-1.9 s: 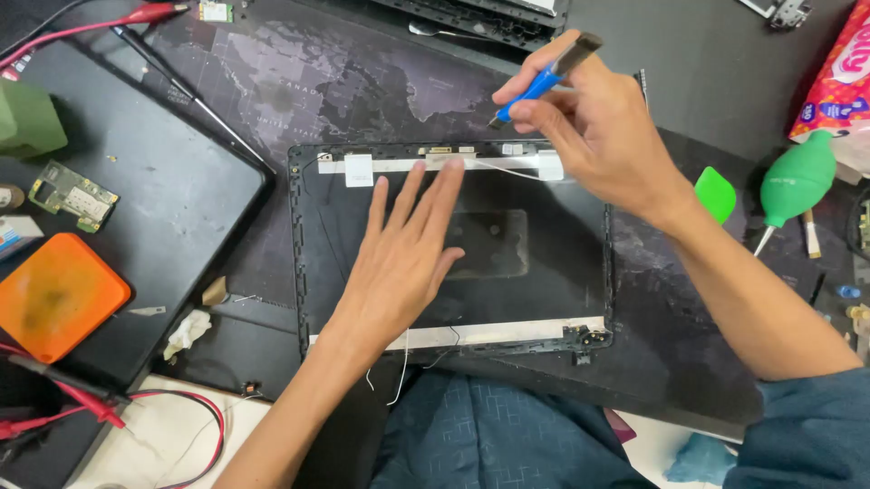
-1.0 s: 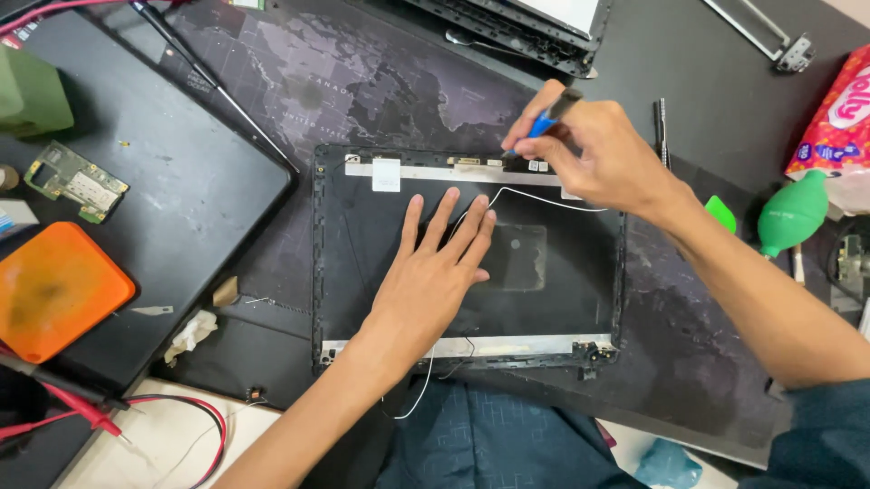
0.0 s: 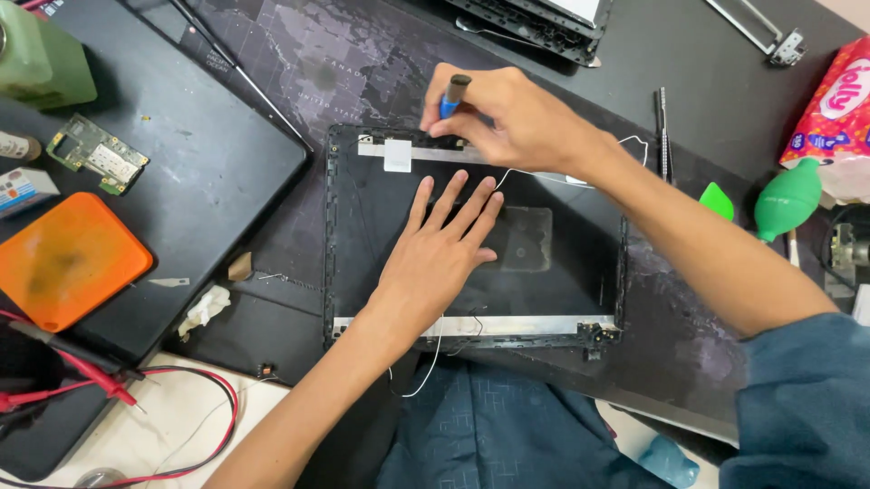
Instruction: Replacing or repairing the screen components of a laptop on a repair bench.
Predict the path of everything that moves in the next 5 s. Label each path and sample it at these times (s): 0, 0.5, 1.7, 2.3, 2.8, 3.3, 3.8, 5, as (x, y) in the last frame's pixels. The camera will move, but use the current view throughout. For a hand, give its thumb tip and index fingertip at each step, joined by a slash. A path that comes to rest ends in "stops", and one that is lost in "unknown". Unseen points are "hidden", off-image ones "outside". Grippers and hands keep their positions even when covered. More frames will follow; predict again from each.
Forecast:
blue double-ended brush: (450, 103) (453, 93) (441, 131) (426, 109) (397, 108) (418, 102) (450, 108) (459, 208)
left hand: (494, 256)/(497, 194) (496, 256)/(498, 194) (495, 256)/(495, 196) (496, 253)/(497, 194) (498, 254)/(498, 195) (495, 255)/(498, 196) (497, 250)/(499, 191) (491, 255)/(489, 214)
right hand: (438, 125)/(435, 117) (440, 113)/(444, 102) (446, 147)/(450, 133) (415, 130)/(421, 117) (394, 142)/(404, 116) (409, 126)/(423, 99) (442, 139)/(450, 118) (470, 219)/(463, 211)

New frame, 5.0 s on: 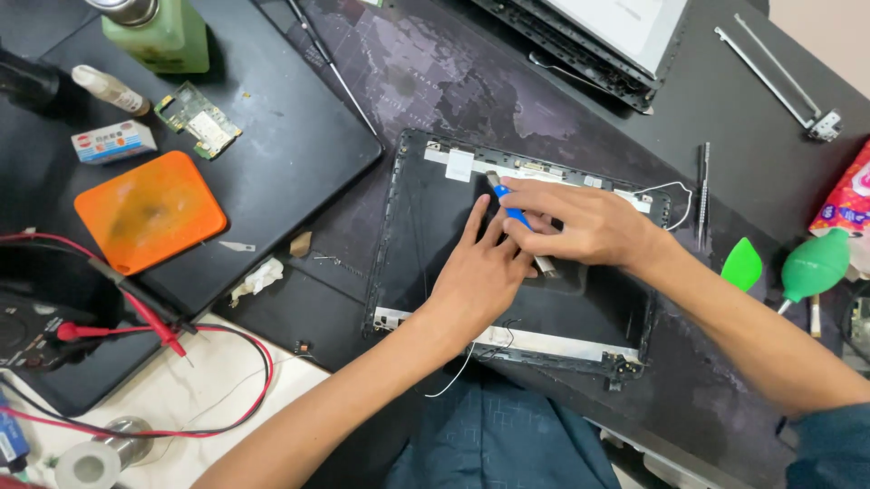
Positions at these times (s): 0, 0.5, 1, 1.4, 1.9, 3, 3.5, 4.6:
blue double-ended brush: (518, 219) (513, 210) (533, 176) (515, 162) (493, 147) (667, 163) stops
white antenna wire: hidden hidden hidden hidden hidden (652, 260) (689, 245) (723, 207)
clear adhesive tape strip: hidden hidden hidden hidden hidden hidden (673, 285) (841, 211)
left hand: (528, 272)/(531, 233) (520, 276)/(508, 258) (529, 267)/(540, 215) (534, 270)/(541, 216) (533, 270)/(543, 215) (640, 348)/(673, 288) (390, 313)/(449, 270) (536, 247)/(534, 242)
right hand: (521, 232)/(518, 223) (521, 227)/(523, 222) (536, 209)/(514, 188) (511, 173)/(504, 156) (491, 169)/(493, 152) (690, 314)/(706, 296) outside outside

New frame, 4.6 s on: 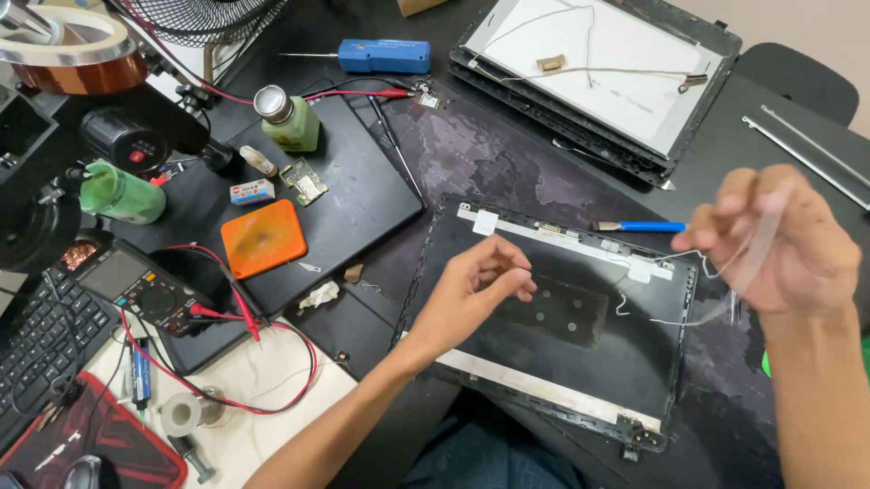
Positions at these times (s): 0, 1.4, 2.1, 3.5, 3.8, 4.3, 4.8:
black laptop screen back cover: (546, 321) (546, 321) (546, 321) (545, 311) (613, 310) (631, 308) (645, 320)
white antenna wire: (680, 254) (589, 275) (707, 250) (577, 400) (621, 414) (639, 402) (653, 369)
clear adhesive tape strip: (754, 251) hidden (639, 223) hidden hidden hidden hidden
left hand: (524, 274)/(524, 271) (531, 170)/(647, 167) (539, 317)/(541, 309) (438, 258)/(443, 239) (474, 252)/(488, 229) (480, 264)/(492, 244) (474, 281)/(482, 264)
right hand: (824, 207)/(804, 216) (625, 262)/(616, 224) (718, 165)/(684, 187) (702, 362)/(696, 332) (723, 367)/(720, 341) (748, 350)/(748, 318) (773, 351)/(781, 313)

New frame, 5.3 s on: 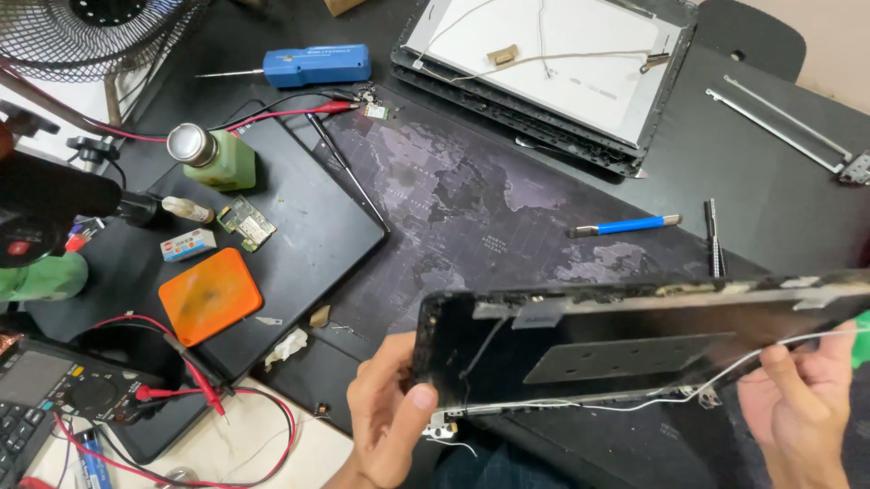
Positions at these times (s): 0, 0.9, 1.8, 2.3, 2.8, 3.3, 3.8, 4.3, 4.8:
black laptop screen back cover: (632, 350) (505, 366) (649, 396) (620, 382) (607, 380) (599, 381) (591, 378) (590, 386) (585, 390)
green rubber air blower: (861, 340) (861, 340) (861, 340) (861, 340) outside outside (816, 335) (828, 332) (785, 290)
white antenna wire: (639, 405) (585, 488) outside (651, 459) (622, 481) outside (587, 484) outside outside
left hand: (426, 384)/(437, 341) (430, 222)/(443, 218) (625, 236)/(611, 257) (592, 238)/(582, 255) (574, 227)/(557, 246) (564, 227)/(545, 245) (568, 231)/(548, 246) (572, 250)/(558, 254) (569, 270)/(568, 256)
right hand: (757, 343)/(813, 286) (858, 246)/(851, 240) outside (768, 311)/(829, 282) outside unknown

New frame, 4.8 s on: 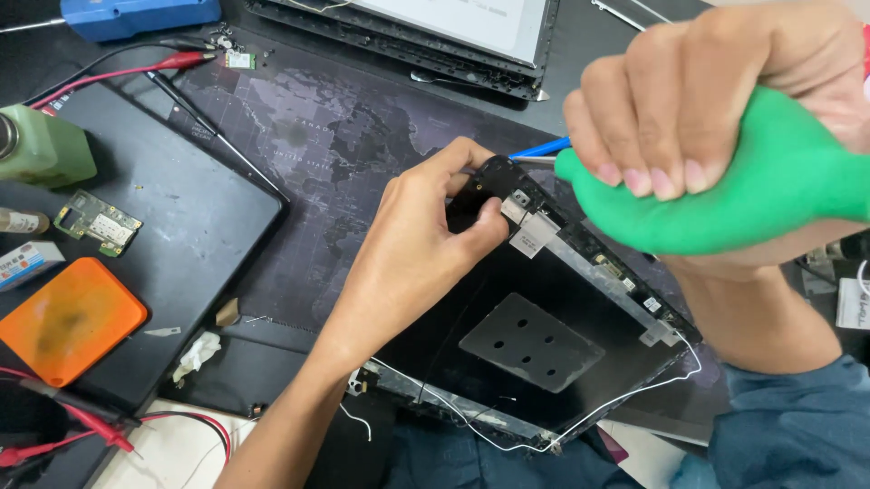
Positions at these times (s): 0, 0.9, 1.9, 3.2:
black laptop screen back cover: (530, 326) (528, 301) (524, 280) (444, 245)
green rubber air blower: (714, 183) (814, 196) outside outside
white antenna wire: (544, 448) (561, 428) (574, 408) (538, 371)
left hand: (498, 203)/(494, 187) (461, 173)/(470, 141) (418, 146)/(425, 109) (283, 117)/(256, 63)
right hand: (867, 158)/(714, 192) outside/(783, 196) outside/(836, 228) outside

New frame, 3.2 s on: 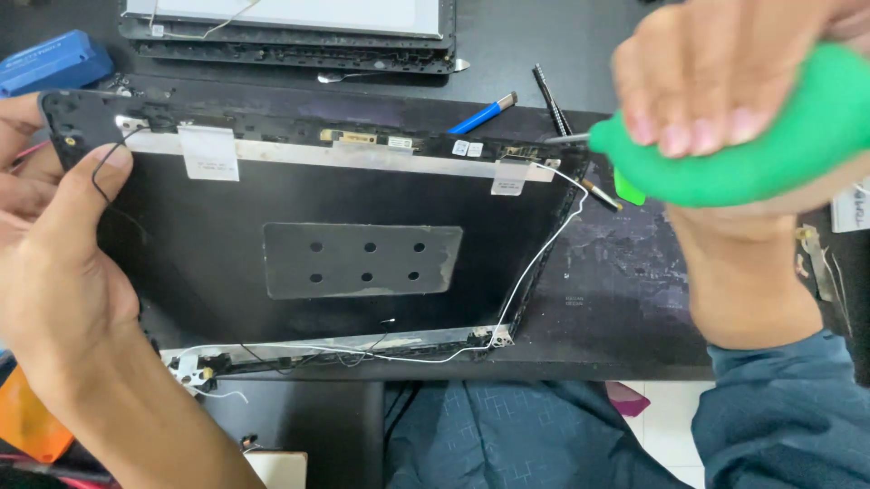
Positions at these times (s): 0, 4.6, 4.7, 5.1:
black laptop screen back cover: (347, 247) (268, 101) (248, 78) outside
green rubber air blower: (741, 143) (670, 66) stops
white antenna wire: (469, 349) (481, 208) (467, 214) (445, 229)
right hand: (824, 67)/(727, 130) (516, 44)/(482, 30) (511, 60)/(480, 42) (529, 91)/(499, 49)

